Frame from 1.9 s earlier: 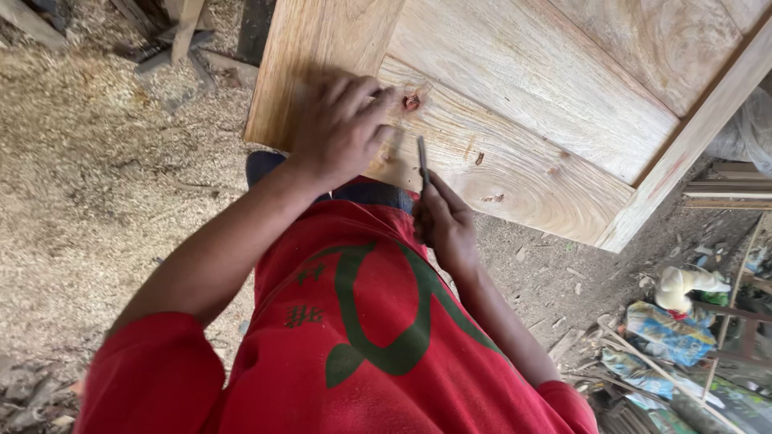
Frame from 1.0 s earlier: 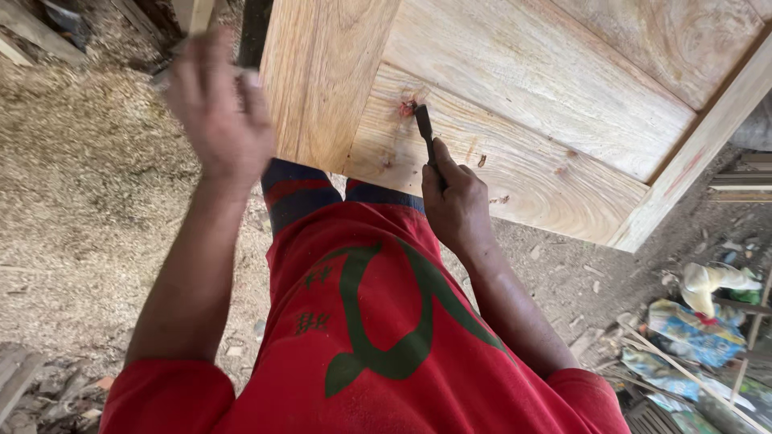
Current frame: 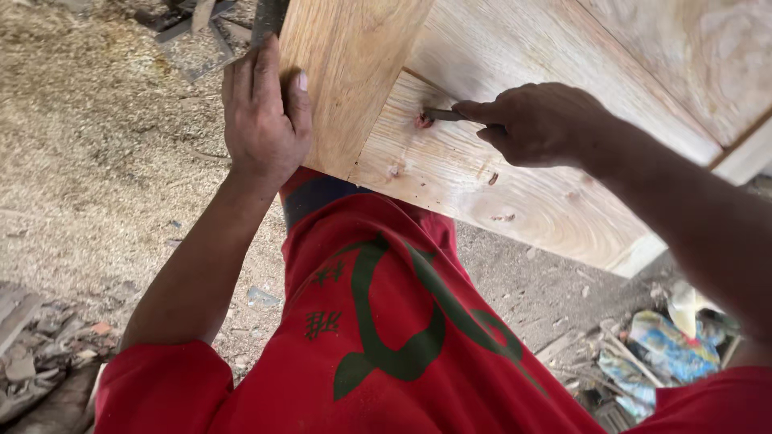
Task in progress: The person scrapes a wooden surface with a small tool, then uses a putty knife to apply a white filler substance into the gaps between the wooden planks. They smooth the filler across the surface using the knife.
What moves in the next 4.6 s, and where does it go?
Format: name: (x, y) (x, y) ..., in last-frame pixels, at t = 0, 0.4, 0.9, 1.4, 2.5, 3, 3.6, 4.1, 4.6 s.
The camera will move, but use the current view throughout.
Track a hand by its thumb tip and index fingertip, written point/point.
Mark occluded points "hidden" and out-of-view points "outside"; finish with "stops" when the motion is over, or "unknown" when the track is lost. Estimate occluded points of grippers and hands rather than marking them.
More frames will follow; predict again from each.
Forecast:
small dark chisel: (452, 116) (431, 121) (517, 216) (548, 261) (630, 366) (642, 327) (740, 235) outside outside
left hand: (300, 78)/(268, 39) (291, 85)/(272, 54) (438, 182)/(438, 149) (488, 208)/(501, 152) (623, 250)/(649, 223) (645, 281)/(661, 263) (734, 190)/(740, 166) (759, 160)/(742, 156) outside
right hand: (484, 138)/(456, 113) (458, 155)/(472, 149) (531, 245)/(525, 215) (537, 289)/(555, 267) (624, 371)/(631, 366) (634, 340)/(640, 331) (682, 285)/(677, 281) outside outside

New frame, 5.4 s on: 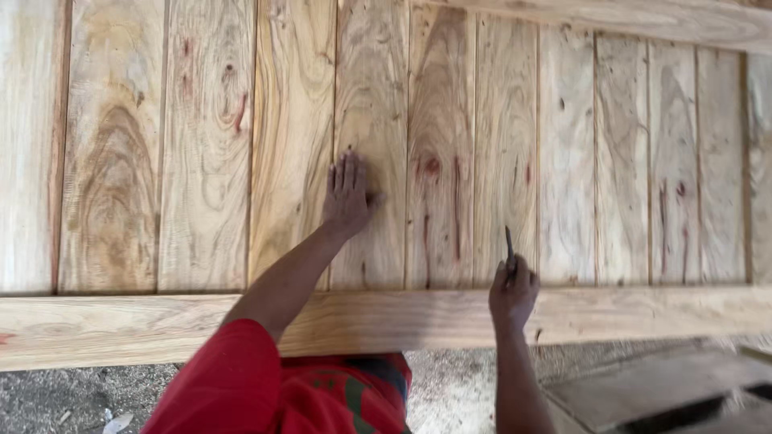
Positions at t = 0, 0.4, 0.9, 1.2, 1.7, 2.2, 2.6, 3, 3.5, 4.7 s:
small dark chisel: (510, 253) (542, 164) (543, 162) (536, 152) (545, 163) stops
left hand: (384, 189)/(360, 151) (367, 93)/(344, 70) outside (387, 5)/outside (464, 23)/outside (497, 20)/(488, 1) (464, 90)/(463, 80) (467, 75)/(429, 45) (456, 75)/(461, 67) (413, 138)/(423, 125)
right hand: (503, 259)/(517, 250) (540, 176)/(554, 163) (539, 172)/(552, 162) (537, 165)/(551, 158) (540, 169)/(554, 161) (539, 166)/(552, 158) (538, 168)/(552, 158) (540, 169)/(553, 158) (539, 170)/(552, 159) (540, 175)/(553, 161)

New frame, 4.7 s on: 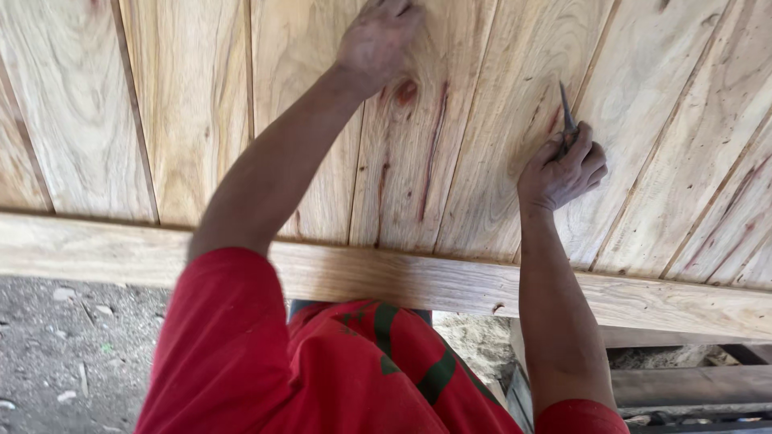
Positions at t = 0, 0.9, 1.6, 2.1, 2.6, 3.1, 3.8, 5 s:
small dark chisel: (568, 118) (567, 124) (544, 253) (531, 324) (550, 404) (637, 388) (689, 412) outside
left hand: (386, 49)/(404, 28) (381, 69)/(378, 60) (386, 238)/(390, 217) (461, 271)/(475, 243) (534, 289)/(544, 267) (639, 300)/(655, 289) (717, 330)/(736, 314) (653, 355)/(645, 341)

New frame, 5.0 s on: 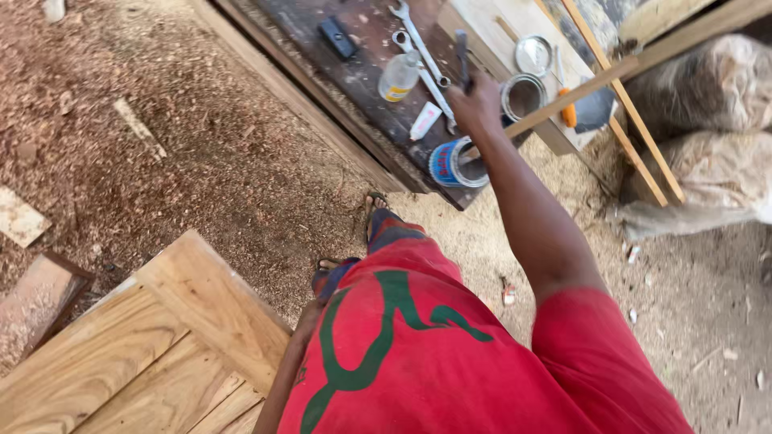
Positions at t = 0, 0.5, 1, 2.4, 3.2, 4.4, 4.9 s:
grey metal scraper blade: (591, 108) (591, 108) (591, 108) (595, 113) (327, 226) (230, 353) (226, 357)
dark metal scraper blade: hidden hidden hidden (600, 114) (355, 201) (243, 360) (228, 345)
left hand: (333, 294)/(328, 291) (314, 254)/(311, 270) (350, 198)/(341, 201) (326, 252)/(318, 255) (332, 247)/(339, 229) (257, 358)/(221, 373) (260, 363)/(224, 374)
right hand: (457, 90)/(467, 93) (447, 69)/(456, 62) (491, 185)/(492, 186) (592, 108)/(601, 110) (363, 217)/(346, 188) (241, 349)/(221, 360) (257, 337)/(233, 348)

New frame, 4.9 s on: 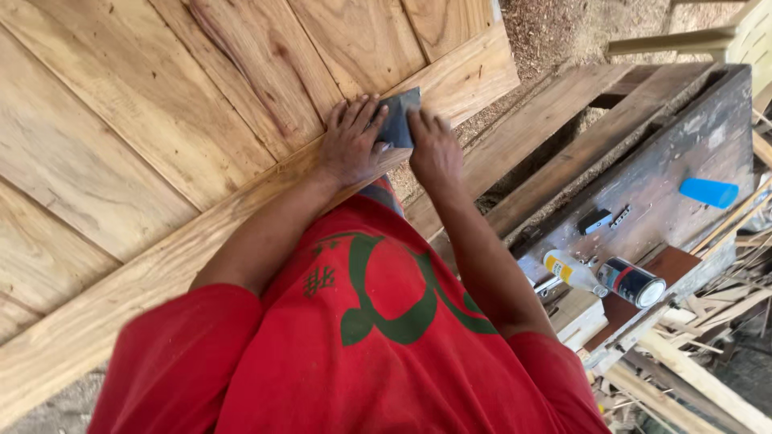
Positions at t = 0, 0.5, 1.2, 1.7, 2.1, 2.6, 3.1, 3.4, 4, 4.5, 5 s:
grey metal scraper blade: (397, 117) (403, 135) (401, 135) (396, 133) (402, 134) (404, 122) (402, 141) (395, 150) (402, 127) (406, 128) (404, 134)
dark metal scraper blade: (413, 124) (410, 153) (416, 139) (409, 136) (391, 145) (391, 132) (398, 151) (402, 155) (393, 161) (397, 163) (416, 151)
left hand: (389, 157)/(386, 117) (379, 163)/(388, 131) (377, 162)/(395, 133) (377, 153)/(382, 118) (386, 171)/(383, 131) (383, 156)/(383, 119) (376, 163)/(385, 142) (378, 153)/(384, 137) (388, 154)/(381, 134) (390, 160)/(384, 140) (388, 166)/(385, 148)
right hand: (417, 157)/(408, 128) (418, 170)/(413, 145) (421, 172)/(415, 146) (414, 149)/(408, 123) (402, 164)/(397, 135) (405, 150)/(401, 118) (403, 159)/(410, 129) (403, 148)/(414, 115) (406, 185)/(403, 150) (407, 190)/(405, 158) (420, 185)/(421, 153)

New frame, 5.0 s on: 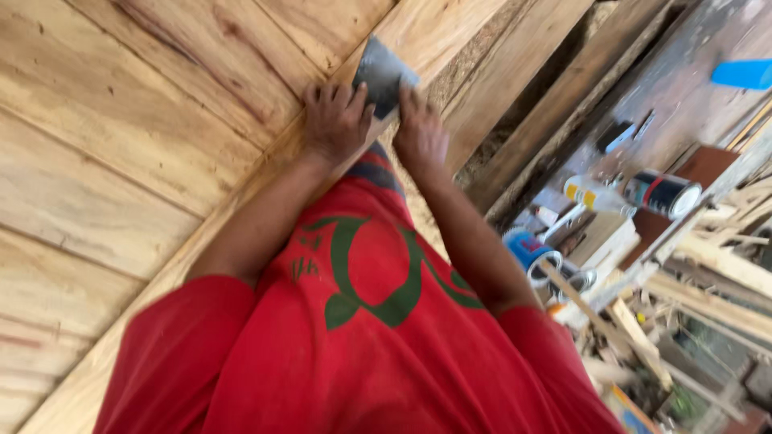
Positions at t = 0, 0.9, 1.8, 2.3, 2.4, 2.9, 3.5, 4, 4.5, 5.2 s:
grey metal scraper blade: (382, 77) (384, 74) (380, 125) (447, 142) (440, 99) (417, 160) (414, 151) (427, 114) (428, 104) (335, 80)
dark metal scraper blade: (402, 93) (453, 71) (481, 141) (459, 171) (458, 161) (529, 142) (473, 165) (431, 123) (450, 109) (346, 89)
left hand: (374, 116)/(367, 96) (387, 105)/(377, 57) (363, 105)/(378, 104) (435, 116)/(435, 109) (430, 91)/(434, 89) (415, 128)/(425, 124) (408, 130)/(412, 135) (437, 141)/(430, 78) (401, 181)/(425, 28) (257, 151)/outside
right hand: (413, 131)/(407, 95) (454, 58)/(480, 32) (497, 83)/(468, 96) (439, 114)/(412, 125) (439, 110)/(417, 133) (503, 135)/(578, 95) (438, 167)/(493, 141) (443, 164)/(453, 129) (446, 153)/(448, 120) (381, 144)/(366, 107)

